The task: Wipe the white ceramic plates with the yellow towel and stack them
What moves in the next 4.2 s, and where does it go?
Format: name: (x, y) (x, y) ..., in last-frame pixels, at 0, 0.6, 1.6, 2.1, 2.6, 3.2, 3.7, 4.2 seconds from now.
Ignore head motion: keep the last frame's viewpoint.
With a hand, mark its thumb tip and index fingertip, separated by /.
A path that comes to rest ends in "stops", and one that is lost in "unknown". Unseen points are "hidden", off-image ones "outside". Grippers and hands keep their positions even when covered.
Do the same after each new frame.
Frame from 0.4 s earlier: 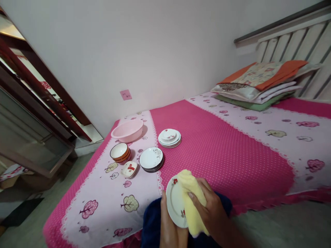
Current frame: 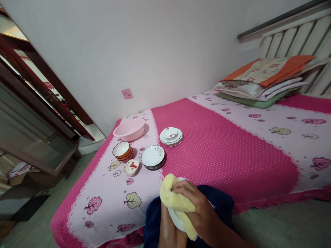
white plate with red flowers: (182, 201) (183, 206) (175, 204) (172, 203) (174, 207) (174, 207) (172, 200) (173, 205)
yellow towel: (177, 203) (202, 227) (185, 200) (170, 229) (207, 199) (198, 205) (181, 225) (223, 204)
right hand: (183, 206)/(171, 197) (209, 230)/(200, 223) (186, 203)/(175, 195) (178, 237)/(173, 234) (209, 195)/(203, 183) (198, 212)/(191, 193) (181, 235)/(178, 238) (223, 191)/(216, 189)

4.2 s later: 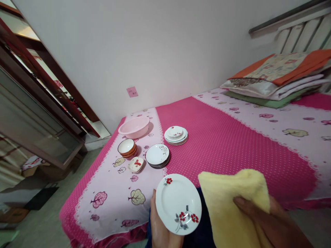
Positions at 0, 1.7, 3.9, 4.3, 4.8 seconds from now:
white plate with red flowers: (178, 204) (180, 209) (183, 217) (174, 204) (175, 201)
yellow towel: (234, 207) hidden (182, 196) (196, 204) (184, 236)
left hand: (159, 191)/(169, 181) (162, 192)/(173, 184) (164, 200)/(174, 186) (159, 192)/(168, 183) (158, 190)/(170, 187)

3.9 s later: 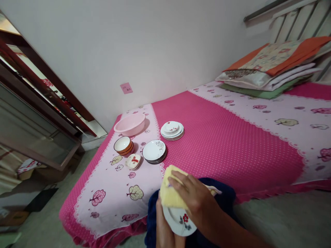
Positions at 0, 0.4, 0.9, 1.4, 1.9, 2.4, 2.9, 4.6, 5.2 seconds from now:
white plate with red flowers: (179, 209) (170, 198) (171, 195) (168, 194) (179, 188) (168, 195) (167, 196) (178, 202) (173, 200)
yellow towel: (177, 189) (190, 196) (178, 227) (206, 212) (202, 217) (184, 218) (185, 224) (175, 210) (190, 199)
left hand: (160, 194)/(170, 181) (155, 188)/(163, 178) (154, 185)/(165, 182) (151, 185)/(159, 175) (160, 184)/(162, 175) (159, 191)/(161, 180) (155, 189)/(165, 178) (163, 196)/(176, 185) (157, 189)/(169, 180)
right hand: (183, 193)/(169, 180) (204, 202)/(185, 188) (172, 244)/(163, 239) (198, 207)/(194, 205) (194, 208)/(200, 215) (187, 218)/(186, 227) (186, 224)/(187, 227) (182, 210)/(173, 204) (198, 202)/(188, 197)

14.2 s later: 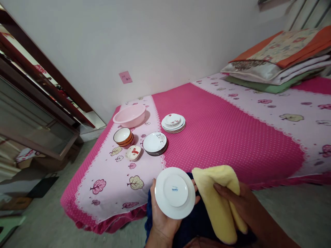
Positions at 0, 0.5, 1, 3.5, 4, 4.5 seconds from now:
white plate with red flowers: (175, 193) (175, 194) (176, 194) (179, 204) (174, 196) (183, 205)
yellow towel: (220, 200) (219, 200) (219, 201) (204, 207) (214, 201) (224, 194)
left hand: (156, 180)/(178, 174) (157, 180)/(176, 174) (158, 180)/(176, 174) (166, 193)/(181, 184) (167, 191)/(172, 177) (166, 188)/(183, 184)
right hand: (213, 183)/(211, 187) (212, 184)/(210, 187) (210, 184)/(209, 187) (198, 191)/(194, 187) unknown

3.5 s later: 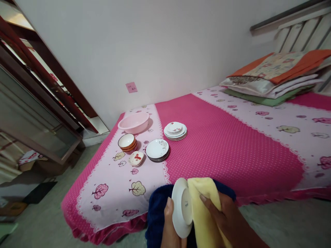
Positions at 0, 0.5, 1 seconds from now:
white plate with red flowers: (182, 207) (177, 199) (185, 208)
yellow towel: (206, 211) (215, 205) (224, 199)
left hand: (169, 196)/(184, 188) (171, 193)/(175, 181) (169, 192)/(185, 188)

